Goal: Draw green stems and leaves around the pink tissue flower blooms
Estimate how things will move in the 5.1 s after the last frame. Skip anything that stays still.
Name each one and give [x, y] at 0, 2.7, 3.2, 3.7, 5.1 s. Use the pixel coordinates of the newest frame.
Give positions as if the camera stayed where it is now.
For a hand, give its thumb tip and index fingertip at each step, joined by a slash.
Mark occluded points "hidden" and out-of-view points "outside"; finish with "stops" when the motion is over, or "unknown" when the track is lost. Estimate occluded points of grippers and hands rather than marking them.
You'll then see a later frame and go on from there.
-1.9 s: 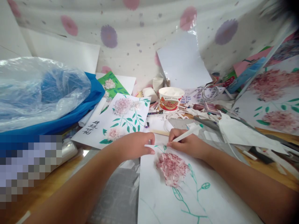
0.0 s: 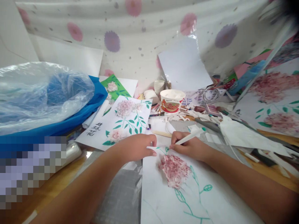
white marker with green tip: [188, 138] [242, 173] [238, 177] [221, 123] [228, 149]
right hand: [171, 147]/[175, 149] [213, 165]/[208, 171] [193, 174]/[181, 167] [199, 130]/[197, 137] [194, 150]/[192, 153]

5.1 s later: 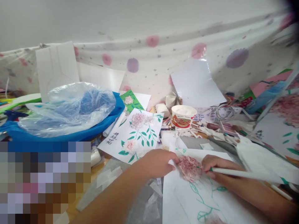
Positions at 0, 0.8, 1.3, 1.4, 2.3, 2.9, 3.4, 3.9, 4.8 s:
white marker with green tip: [245, 175] [230, 182] [219, 181] [219, 182] [217, 178] stops
left hand: [174, 168]/[179, 165] [170, 162]/[160, 165] [169, 163]/[163, 168] stops
right hand: [207, 171]/[205, 174] [203, 191]/[207, 191] [194, 186]/[194, 187] [194, 187]/[193, 187] [193, 187]/[195, 187] [194, 185]/[196, 186] stops

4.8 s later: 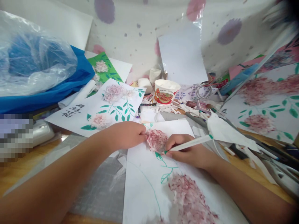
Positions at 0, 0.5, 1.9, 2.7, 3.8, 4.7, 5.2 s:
white marker with green tip: [188, 144] [191, 143] [185, 142] [185, 141] [185, 141] [191, 152] [186, 152]
right hand: [167, 155]/[169, 154] [167, 155]/[171, 156] [163, 156]/[162, 155] [164, 154]/[164, 156] [165, 153]/[165, 155] [165, 164]/[169, 168] [160, 165]/[159, 166]

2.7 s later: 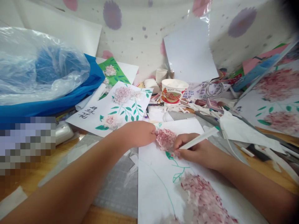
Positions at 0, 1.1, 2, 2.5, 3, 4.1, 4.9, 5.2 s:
white marker with green tip: [197, 140] [197, 140] [204, 151] [198, 152] [215, 130] [210, 128] stops
right hand: [174, 153]/[175, 155] [175, 152]/[176, 154] [177, 162]/[181, 167] [172, 164]/[170, 164] [192, 142]/[201, 147] [187, 136]/[194, 139] [190, 131]/[194, 135] [189, 134]/[193, 137]

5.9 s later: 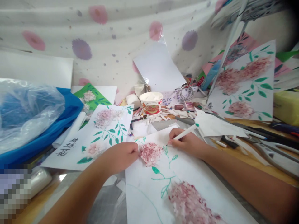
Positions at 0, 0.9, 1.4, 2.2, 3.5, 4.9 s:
white marker with green tip: [185, 133] [187, 134] [185, 133] [185, 157] [183, 155] [181, 176]
right hand: [170, 142]/[173, 143] [173, 143]/[174, 143] [170, 142]/[173, 144] [167, 176]/[169, 173] [164, 173]/[169, 173] [159, 198]/[160, 191]

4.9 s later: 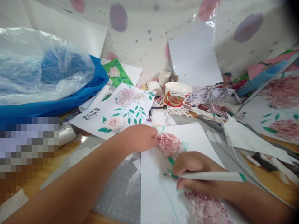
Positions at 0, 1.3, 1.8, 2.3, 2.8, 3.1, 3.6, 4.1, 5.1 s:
white marker with green tip: [208, 176] [215, 156] [212, 168] [210, 167] [210, 166] [208, 165] stops
right hand: [177, 188]/[177, 182] [188, 173]/[196, 174] [186, 187]/[189, 187] [185, 188]/[187, 187] [185, 188]/[187, 186] [184, 187]/[187, 186] [184, 187]/[187, 184] [184, 183]/[188, 183] [184, 186]/[188, 185]

